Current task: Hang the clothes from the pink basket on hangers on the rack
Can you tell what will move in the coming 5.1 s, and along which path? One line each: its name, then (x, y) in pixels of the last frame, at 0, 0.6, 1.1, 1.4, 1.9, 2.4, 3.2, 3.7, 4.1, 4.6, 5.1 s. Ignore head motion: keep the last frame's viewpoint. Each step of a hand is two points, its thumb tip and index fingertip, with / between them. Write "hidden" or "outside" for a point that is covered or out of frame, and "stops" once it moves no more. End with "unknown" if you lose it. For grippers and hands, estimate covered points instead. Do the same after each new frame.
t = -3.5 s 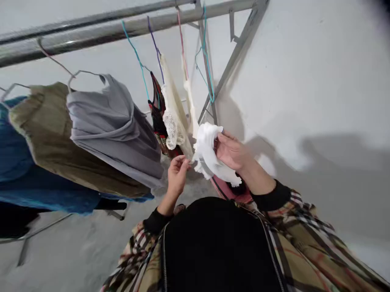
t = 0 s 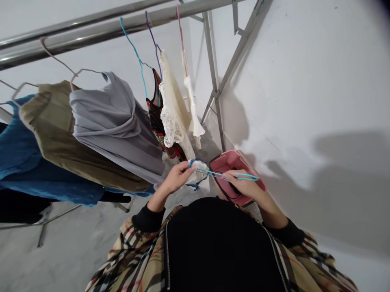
white top with blue trim: (197, 174) (197, 181) (202, 181) (204, 178) (203, 174) (202, 172) (201, 171) (200, 171) (197, 172) (196, 167) (203, 171)
turquoise wire hanger: (229, 175) (221, 158) (235, 162) (211, 163) (198, 162) (196, 162) (185, 160) (188, 162) (179, 160) (188, 161) (206, 150)
left hand: (198, 169)/(195, 172) (194, 168)/(195, 163) (199, 174)/(201, 166) (183, 175)/(185, 169) (173, 175)/(174, 169) (171, 175)/(172, 169) (165, 175)/(166, 172) (165, 176)/(166, 172) (165, 174)/(166, 172) (170, 172)/(172, 169) (161, 168)/(162, 166)
right hand: (223, 175)/(222, 183) (229, 164)/(230, 160) (206, 169)/(205, 164) (222, 168)/(220, 165) (235, 171)/(233, 168) (237, 162)/(231, 160) (236, 157)/(231, 155) (235, 156)/(230, 153) (227, 174)/(221, 169) (224, 162)/(219, 159) (242, 158)/(238, 155)

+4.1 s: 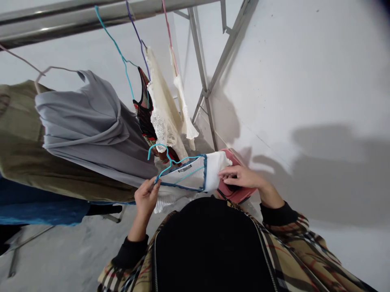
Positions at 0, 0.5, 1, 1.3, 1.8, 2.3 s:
white top with blue trim: (194, 175) (192, 171) (200, 174) (199, 172) (212, 173) (215, 178)
turquoise wire hanger: (174, 165) (184, 166) (204, 153) (207, 155) (205, 162) (206, 161)
left hand: (160, 181)/(161, 179) (165, 179)/(167, 175) (154, 175)/(155, 172) (143, 171)/(142, 168) (175, 174)/(179, 168) (176, 172)/(179, 167)
right hand: (224, 175)/(218, 171) (221, 163)/(215, 160) (238, 159)/(234, 156) (243, 159)/(238, 157) (241, 163)/(234, 161) (249, 169)/(246, 172)

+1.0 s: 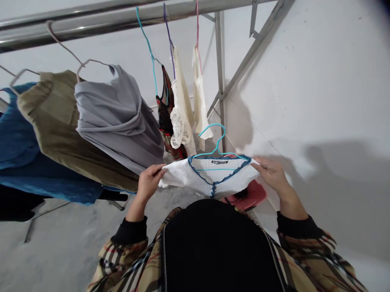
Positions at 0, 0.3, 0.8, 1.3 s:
white top with blue trim: (210, 175) (210, 173) (223, 175) (226, 181)
turquoise wire hanger: (217, 154) (220, 157) (218, 163) (218, 163)
left hand: (166, 170)/(166, 167) (156, 164)/(155, 161) (186, 171)/(191, 166) (188, 169)/(191, 165)
right hand: (252, 165)/(247, 161) (257, 166)/(252, 163) (254, 170)/(247, 167) (262, 177)/(258, 179)

